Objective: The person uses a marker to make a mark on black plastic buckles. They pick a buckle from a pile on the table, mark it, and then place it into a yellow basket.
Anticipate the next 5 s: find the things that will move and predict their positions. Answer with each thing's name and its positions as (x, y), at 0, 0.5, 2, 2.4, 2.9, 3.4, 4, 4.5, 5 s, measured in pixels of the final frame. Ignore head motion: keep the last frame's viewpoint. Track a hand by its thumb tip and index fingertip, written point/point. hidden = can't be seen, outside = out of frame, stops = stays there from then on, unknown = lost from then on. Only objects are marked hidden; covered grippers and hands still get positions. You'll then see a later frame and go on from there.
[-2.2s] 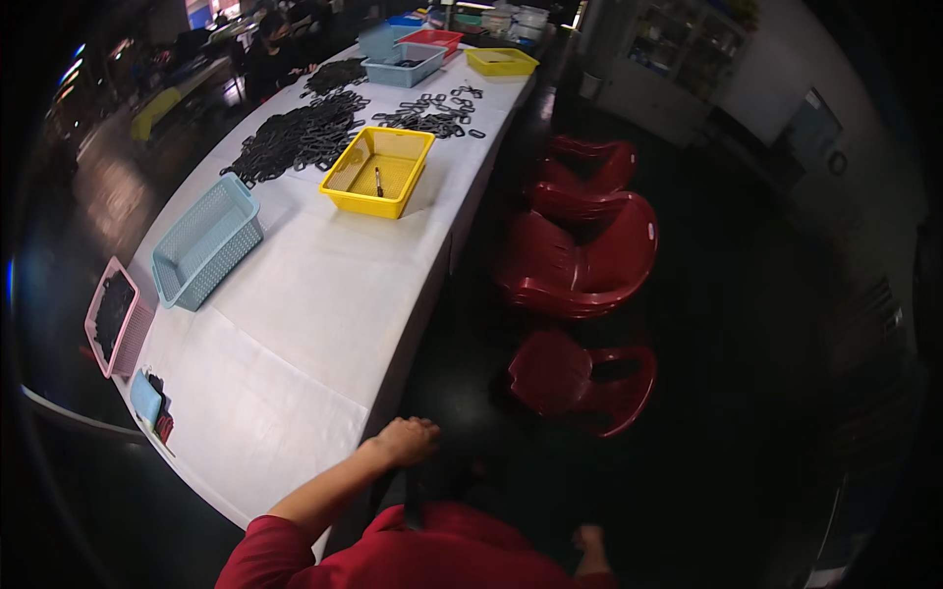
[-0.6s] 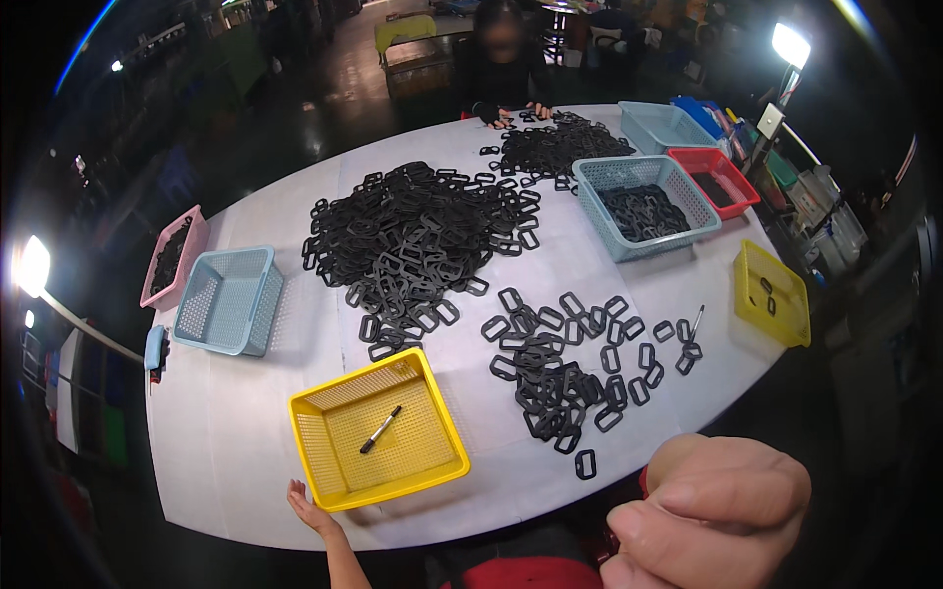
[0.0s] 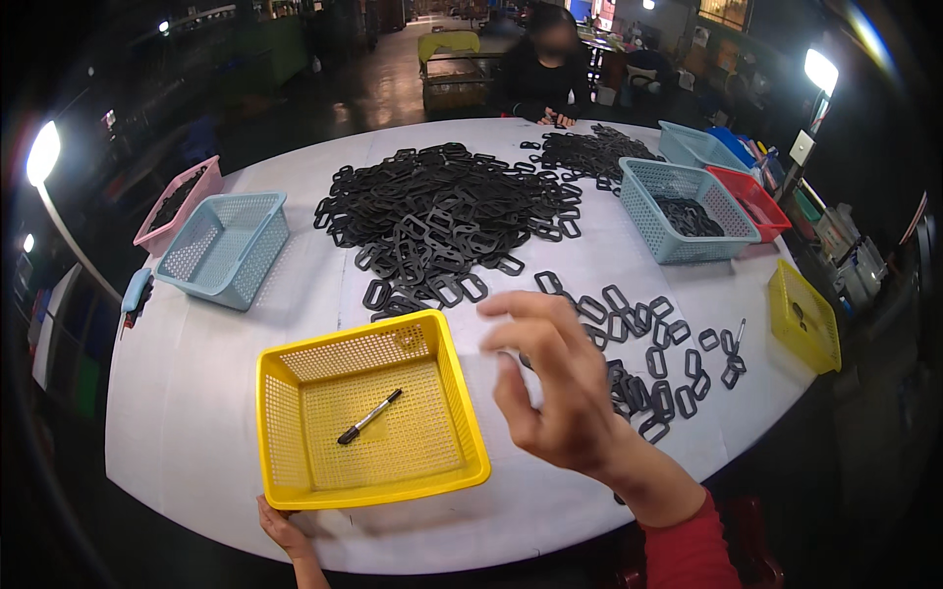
yellow plastic basket: (371, 412) (370, 406) (445, 510) outside (511, 582) (511, 588) stops
silver and black marker: (371, 415) (371, 415) (460, 491) (628, 521) (609, 537) (600, 544) (615, 539) (590, 567) (588, 565)
black marker cap: (348, 436) (348, 436) (447, 518) (614, 540) (602, 536) (592, 542) (605, 534) (579, 565) (573, 565)
left hand: (255, 501)/(272, 492) (256, 492)/(272, 454) (367, 555)/(353, 511) outside outside/(422, 583) outside/(415, 586) outside/(404, 588) (423, 588)/(390, 570) outside/(409, 576)
right hand: (498, 380)/(502, 351) (479, 408)/(489, 350) (466, 486)/(464, 480) (607, 549)/(641, 534) (595, 543)/(598, 533) (587, 546)/(589, 536) (599, 547)/(618, 526) (591, 565)/(593, 558) (596, 562)/(593, 553)

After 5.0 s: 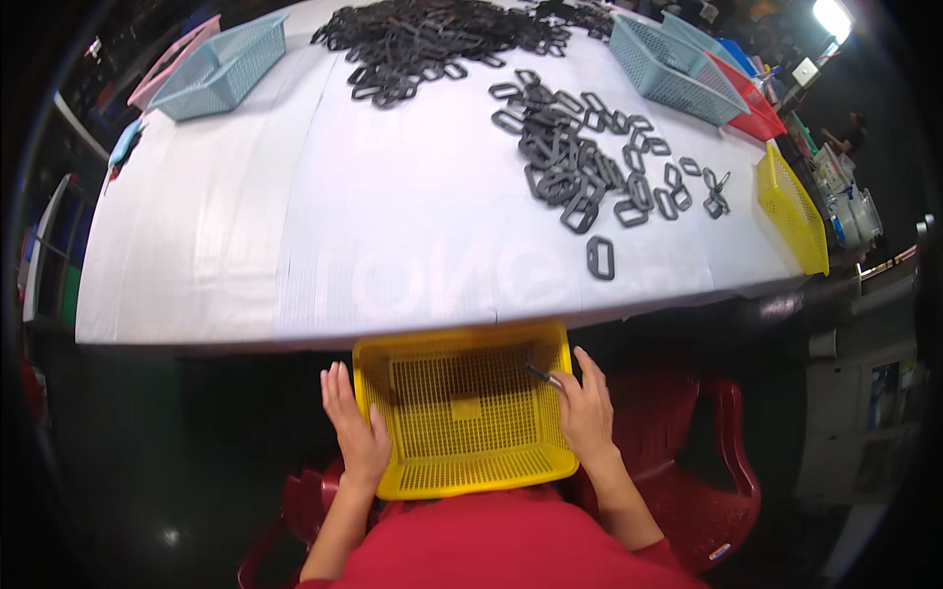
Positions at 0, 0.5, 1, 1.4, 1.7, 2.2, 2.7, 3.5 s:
silver and black marker: (554, 381) (524, 354) (399, 268) (546, 269) (643, 307) (646, 269) (596, 291) (512, 281)
black marker cap: (536, 371) (468, 380) (401, 318) (514, 329) (529, 395) (293, 210) stops
black plastic buckle: (601, 258) (601, 258) (601, 258) (601, 258) (601, 258) (601, 258) (595, 254) (475, 277)
left hand: (365, 407)/(342, 368) (464, 391)/(465, 378) (402, 322)/(426, 312) (507, 337)/(521, 340) (519, 398)/(514, 406) (292, 221)/(287, 203) (325, 236)/(316, 201) (474, 300)/(473, 246)
right hand: (564, 385)/(561, 370) (555, 373)/(562, 326) (591, 485)/(652, 538) (583, 262)/(600, 197) (680, 268)/(662, 286) (628, 248)/(636, 242) (584, 279)/(590, 273) (482, 273)/(497, 261)

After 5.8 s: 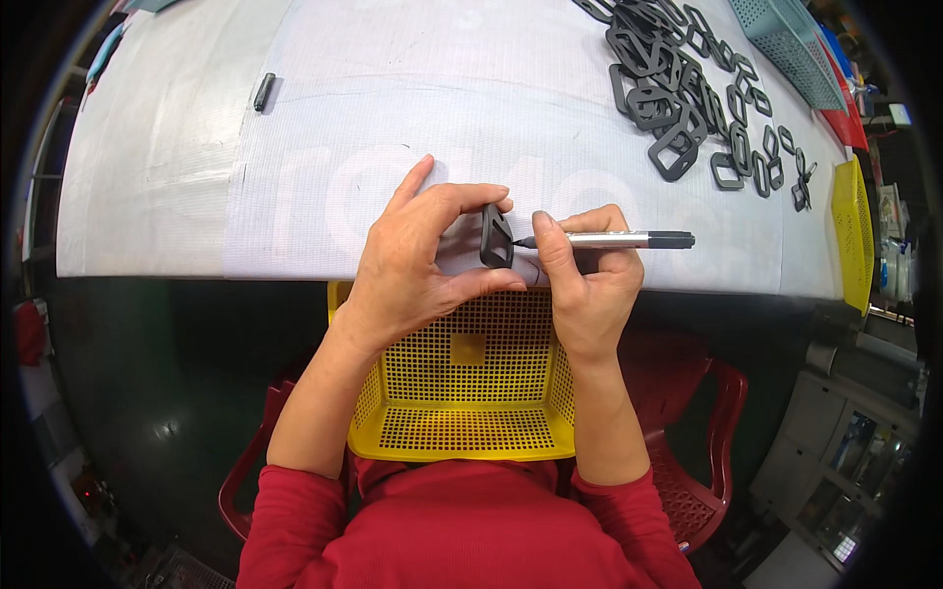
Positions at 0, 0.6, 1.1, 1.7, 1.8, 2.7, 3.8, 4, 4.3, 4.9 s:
silver and black marker: (604, 240) (632, 259) (617, 236) (588, 242) (584, 242) (581, 245) (600, 249) (599, 253) (620, 229) (633, 191)
black plastic buckle: hidden (510, 233) (515, 233) (473, 241) (475, 239) (476, 245) (512, 245) (514, 249) (461, 207) (459, 224)
right hand: (539, 222)/(555, 242) (567, 236)/(586, 205) (558, 200)/(558, 186) (527, 212)/(548, 236) (524, 212)/(545, 238) (522, 217)/(544, 241) (550, 233)/(556, 206) (555, 229)/(549, 202) (599, 198)/(576, 187) (599, 154)/(610, 123)

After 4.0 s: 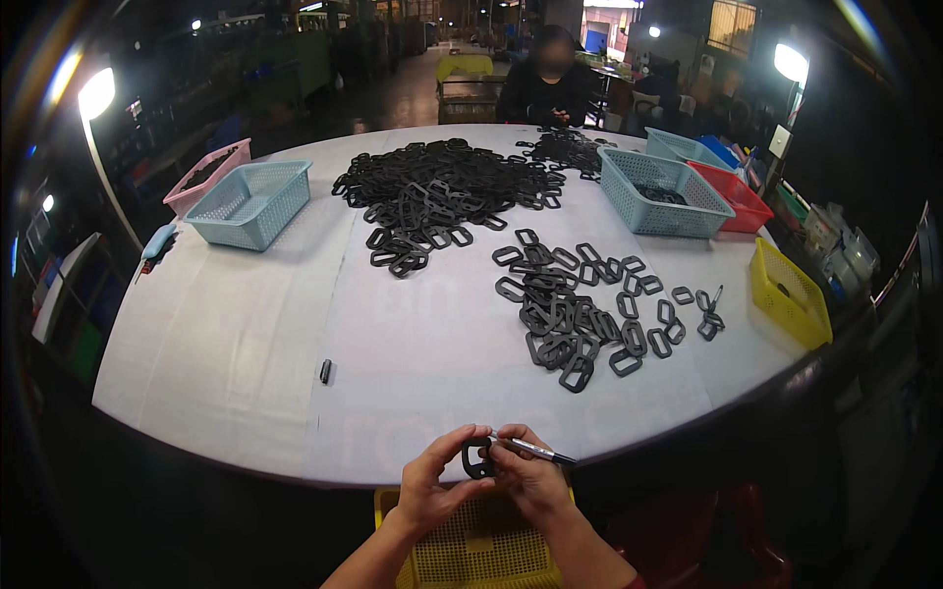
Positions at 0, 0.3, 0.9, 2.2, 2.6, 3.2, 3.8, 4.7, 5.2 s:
silver and black marker: (532, 449) (546, 432) (544, 409) (492, 416) (489, 417) (493, 417) (510, 408) (537, 407) (541, 402)
black plastic buckle: (477, 456) (448, 441) (451, 452) (440, 451) (438, 450) (442, 450) (453, 445) stops
left hand: (491, 484)/(470, 426) (461, 463)/(442, 413) (460, 474)/(449, 429) (446, 470)/(433, 423) (445, 470)/(432, 423) (447, 469)/(438, 423) (457, 465)/(450, 417) stops
right hand: (501, 443)/(498, 430) (525, 419)/(515, 417) (517, 396)/(523, 374) (467, 411)/(461, 400) (465, 413)/(460, 403) (469, 413)/(463, 404) (478, 407)/(478, 399) (509, 410)/(516, 430) (511, 399)/(512, 412)

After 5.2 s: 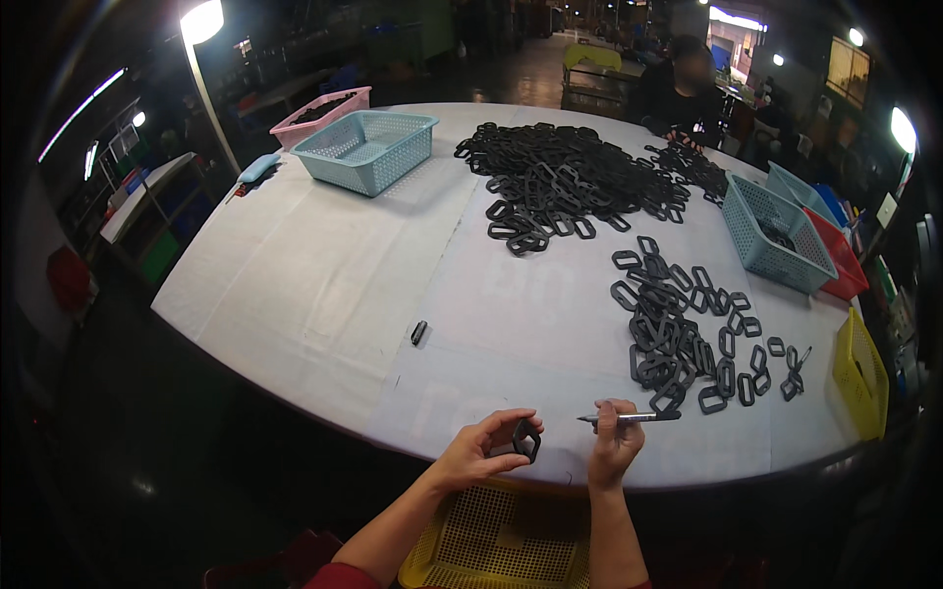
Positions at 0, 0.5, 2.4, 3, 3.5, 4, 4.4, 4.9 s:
silver and black marker: (629, 418) (608, 419) (604, 437) (600, 449) (599, 449) (599, 449) (607, 449) (598, 451)
left hand: (525, 461)/(532, 410) (522, 463)/(532, 413) (533, 461)/(536, 411) (538, 466)/(537, 422) (539, 470)/(543, 425) stops
right hand: (601, 407)/(598, 420) (588, 400)/(589, 391) (580, 421)/(585, 419) (572, 431)/(579, 450) (571, 432)/(580, 451) (570, 432)/(579, 451) (583, 430)/(588, 451) (569, 433)/(580, 452)

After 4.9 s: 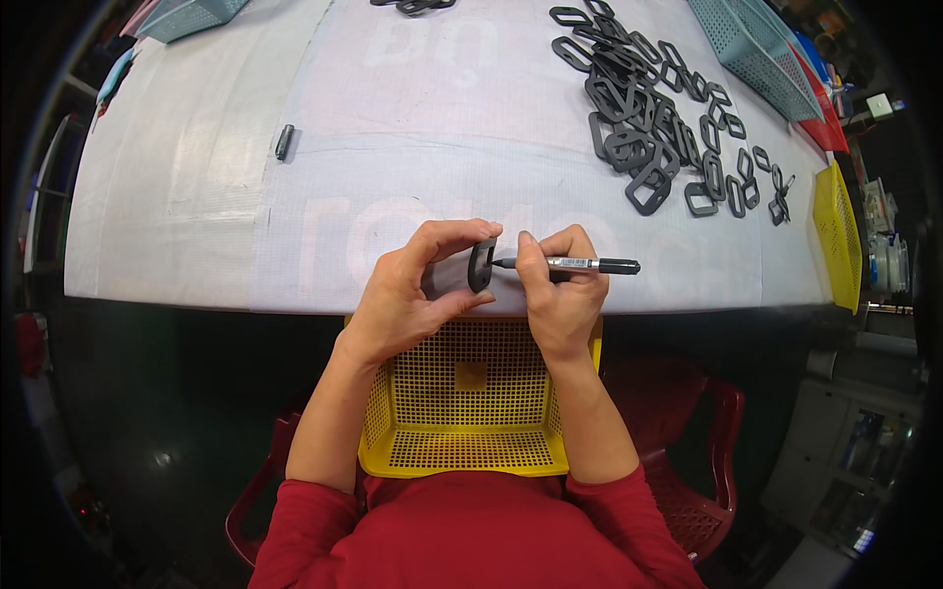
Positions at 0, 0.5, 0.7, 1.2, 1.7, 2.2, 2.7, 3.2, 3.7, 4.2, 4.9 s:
silver and black marker: (567, 265) (598, 274) (609, 276) (629, 300) (625, 309) (601, 319) (583, 324) (578, 286) (615, 283) (619, 285) (681, 226)
black plastic buckle: (480, 265) (484, 264) (489, 268) (485, 251) (476, 247) (479, 249) (486, 262) (484, 283) (479, 279) (441, 273) (482, 377)
left hand: (483, 300)/(482, 238) (487, 302)/(487, 238) (495, 302)/(506, 235) (479, 241)/(494, 193) (432, 220)/(481, 192) (493, 285)/(451, 199) (501, 298)/(455, 215) (487, 341)/(498, 222) (486, 321)/(487, 238) (382, 266)/(455, 214) (491, 399)/(493, 349)
right hand: (522, 240)/(542, 267) (567, 239)/(572, 253) (590, 245)/(590, 232) (614, 259)/(602, 237) (599, 273)/(603, 251) (550, 289)/(582, 270) (517, 296)/(550, 297) (524, 282)/(524, 249) (605, 246)/(576, 219) (605, 255)/(586, 226) (655, 199)/(681, 188)

